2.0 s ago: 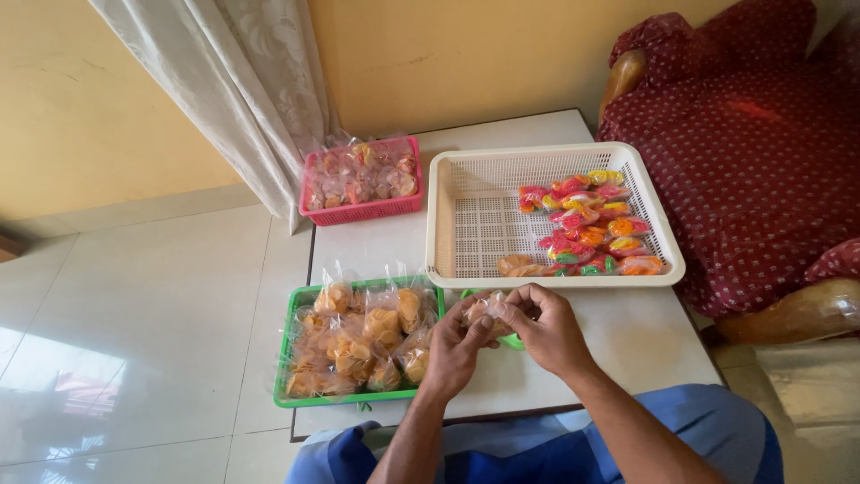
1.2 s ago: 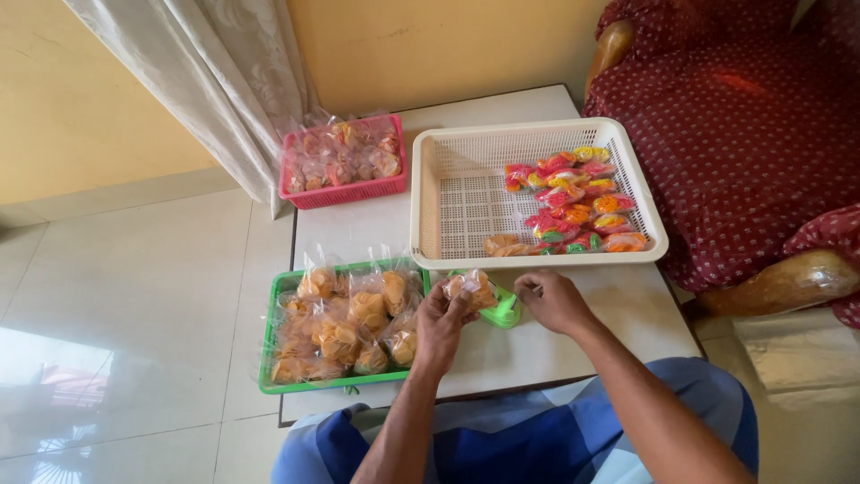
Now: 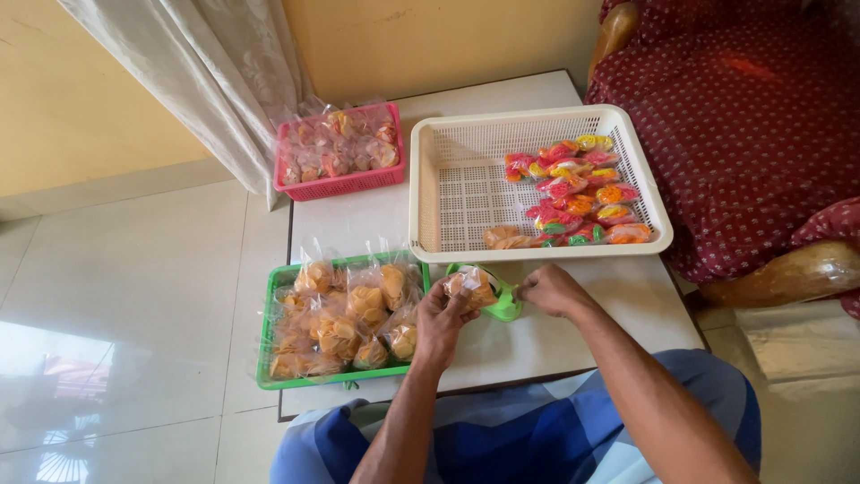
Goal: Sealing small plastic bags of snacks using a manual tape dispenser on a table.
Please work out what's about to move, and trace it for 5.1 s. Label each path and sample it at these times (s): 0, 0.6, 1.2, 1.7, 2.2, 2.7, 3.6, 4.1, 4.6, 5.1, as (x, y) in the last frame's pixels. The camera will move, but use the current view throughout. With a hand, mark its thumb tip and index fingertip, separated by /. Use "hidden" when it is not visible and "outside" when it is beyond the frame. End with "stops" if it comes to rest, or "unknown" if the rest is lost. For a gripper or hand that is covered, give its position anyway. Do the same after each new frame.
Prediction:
right hand: (519, 296)/(523, 300) (524, 303)/(521, 307) (525, 302)/(525, 312) (529, 289)/(525, 297) (505, 293)/(512, 301) (523, 296)/(527, 306) (520, 306)/(518, 313) (499, 304)/(494, 309) (489, 295)/(484, 298) (482, 288)/(484, 301)

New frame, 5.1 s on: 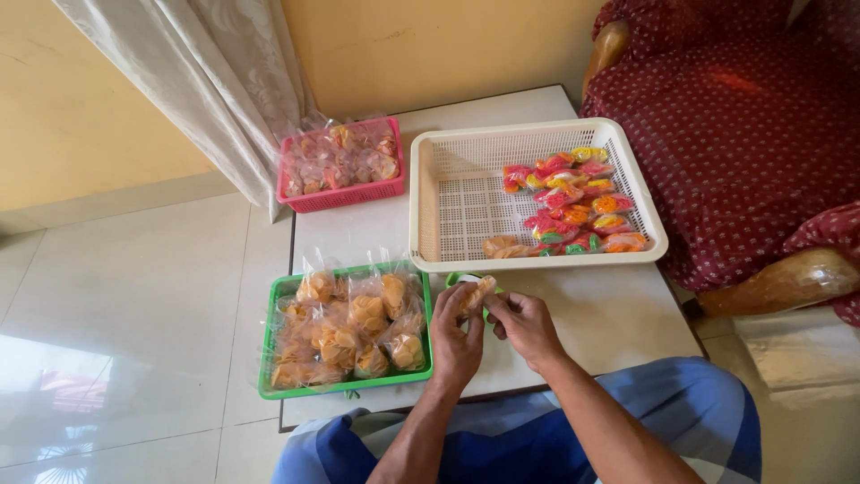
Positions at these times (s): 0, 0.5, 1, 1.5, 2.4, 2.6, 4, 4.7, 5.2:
clear bag of brown snack: (477, 294) (475, 294) (473, 296) (488, 307) (495, 266) (500, 279) (508, 313) (511, 321) (509, 323)
left hand: (475, 306)/(473, 285) (470, 299)/(464, 281) (475, 294)/(459, 277) (491, 307)/(478, 286) (493, 276)/(488, 253) (495, 284)/(488, 264) (503, 307)/(507, 287) (507, 314)/(510, 295) (507, 317)/(510, 296)
right hand: (483, 297)/(486, 310) (484, 298)/(486, 316) (488, 300)/(506, 280) (481, 296)/(480, 305) (500, 277)/(497, 241) (520, 268)/(513, 242) (509, 274)/(505, 268) (516, 281)/(505, 278) (517, 292)/(505, 283)

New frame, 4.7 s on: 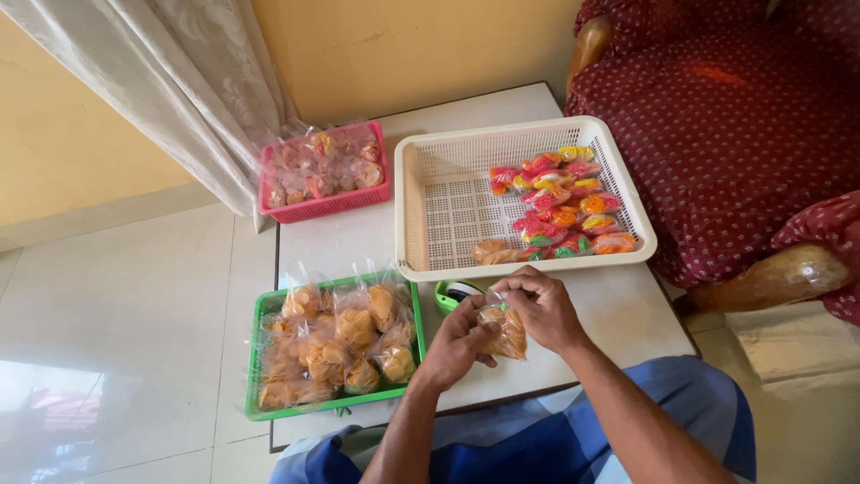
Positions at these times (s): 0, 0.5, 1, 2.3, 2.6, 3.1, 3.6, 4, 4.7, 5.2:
clear bag of brown snack: (501, 331) (499, 332) (492, 326) (463, 300) (463, 301) (464, 300) (464, 300) (465, 299) (465, 299) (471, 298)
left hand: (496, 323)/(499, 303) (497, 326)/(499, 304) (487, 317)/(486, 298) (459, 293)/(456, 282) (460, 293)/(455, 280) (461, 293)/(456, 280) (462, 294)/(457, 279) (461, 294)/(457, 280) (461, 297)/(458, 281) (470, 300)/(466, 281)
right hand: (504, 290)/(492, 288) (506, 300)/(494, 292) (500, 311)/(487, 312) (498, 302)/(497, 304) (496, 305)/(502, 315) (515, 310)/(524, 321) (510, 315)/(513, 324) (514, 320)/(514, 322) (519, 318)/(523, 307) (486, 303)/(499, 297)

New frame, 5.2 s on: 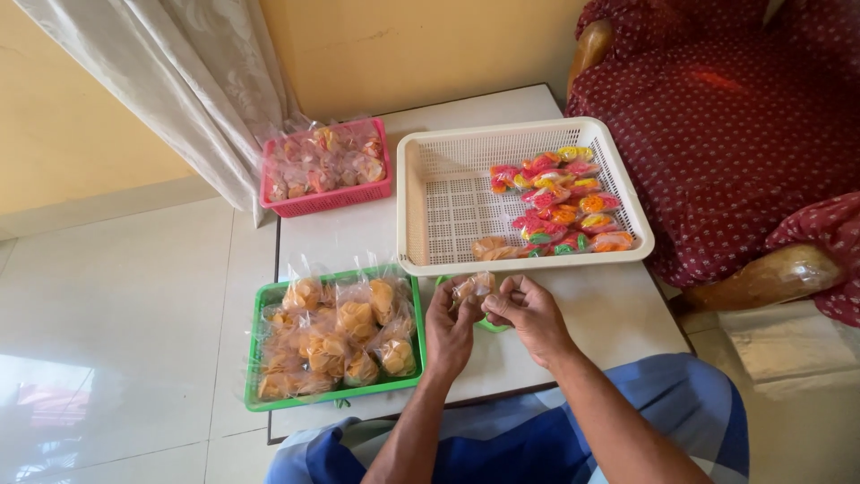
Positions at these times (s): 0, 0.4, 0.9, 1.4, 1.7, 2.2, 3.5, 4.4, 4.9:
clear bag of brown snack: (473, 292) (475, 291) (474, 296) (468, 297) (468, 297) (472, 299) (496, 243) (499, 234) (504, 235)
left hand: (471, 294)/(468, 276) (472, 299)/(466, 280) (464, 291)/(463, 289) (456, 291)/(455, 285) (454, 291)/(454, 286) (438, 284)/(458, 277) (488, 252)/(487, 234) (475, 261)/(487, 240) (328, 296)/(331, 273)
right hand: (487, 297)/(500, 292) (483, 292)/(499, 290) (473, 300)/(492, 296) (465, 314)/(485, 297) (467, 314)/(485, 294) (498, 298)/(504, 272) (502, 238)/(494, 230) (512, 242)/(499, 227) (418, 288)/(404, 279)

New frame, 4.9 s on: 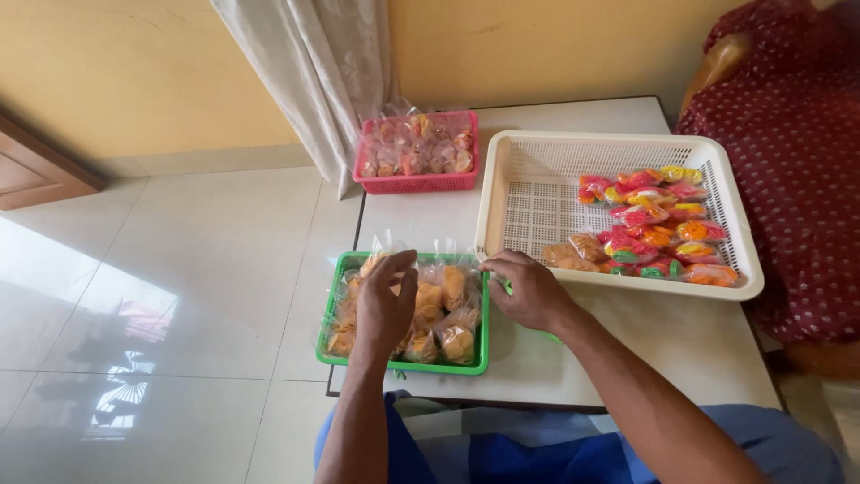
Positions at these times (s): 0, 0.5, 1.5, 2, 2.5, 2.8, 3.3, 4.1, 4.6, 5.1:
clear bag of golden snack: (427, 298) (427, 298) (486, 317) (553, 314) (538, 312) (538, 312) (530, 318) (532, 322) (528, 334) (522, 334)
left hand: (410, 273)/(416, 252) (413, 285)/(428, 269) (475, 309)/(460, 254) (560, 338)/(560, 296) (549, 323)/(546, 287) (535, 291)/(537, 302) (504, 279)/(520, 288) (523, 284)/(528, 293) (513, 285)/(520, 288) (506, 288)/(518, 290)
right hand: (492, 284)/(480, 272) (448, 295)/(436, 272) (497, 298)/(510, 302) (561, 288)/(576, 289) (544, 309)/(544, 293) (552, 291)/(547, 293) (557, 289)/(544, 302) (547, 289)/(530, 294) (529, 310)/(529, 310) (544, 323)/(528, 313)

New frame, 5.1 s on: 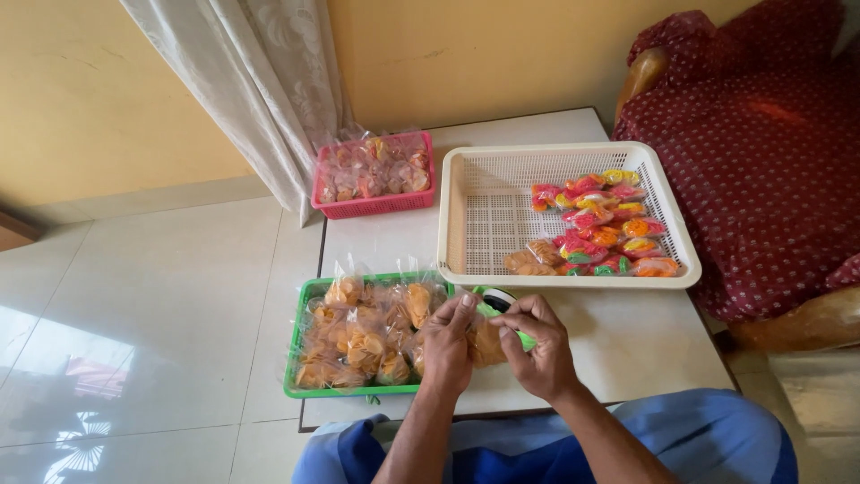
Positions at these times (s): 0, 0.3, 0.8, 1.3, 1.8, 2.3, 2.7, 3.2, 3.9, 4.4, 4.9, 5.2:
clear bag of golden snack: (488, 342) (492, 345) (498, 339) (504, 334) (502, 342) (500, 347) (501, 353) (499, 346) (508, 334) (512, 339) (510, 335) (507, 331)
left hand: (469, 299)/(480, 299) (482, 297)/(489, 297) (489, 301)/(489, 292) (495, 311)/(498, 306) (497, 311)/(502, 303) (493, 309)/(493, 313) (493, 310)/(492, 305) (491, 312)/(493, 305) (508, 322)/(507, 314) (522, 337)/(520, 320) (523, 337)/(522, 316) (518, 331)/(513, 304)
right hand: (506, 329)/(490, 321) (490, 322)/(494, 301) (499, 300)/(502, 311) (508, 292)/(510, 298) (502, 298)/(500, 306) (497, 308)/(495, 313) (503, 311)/(496, 308) (498, 319)/(498, 311) (506, 309)/(510, 316) (505, 308)/(505, 308) (522, 316)/(506, 315) (521, 328)/(510, 321)

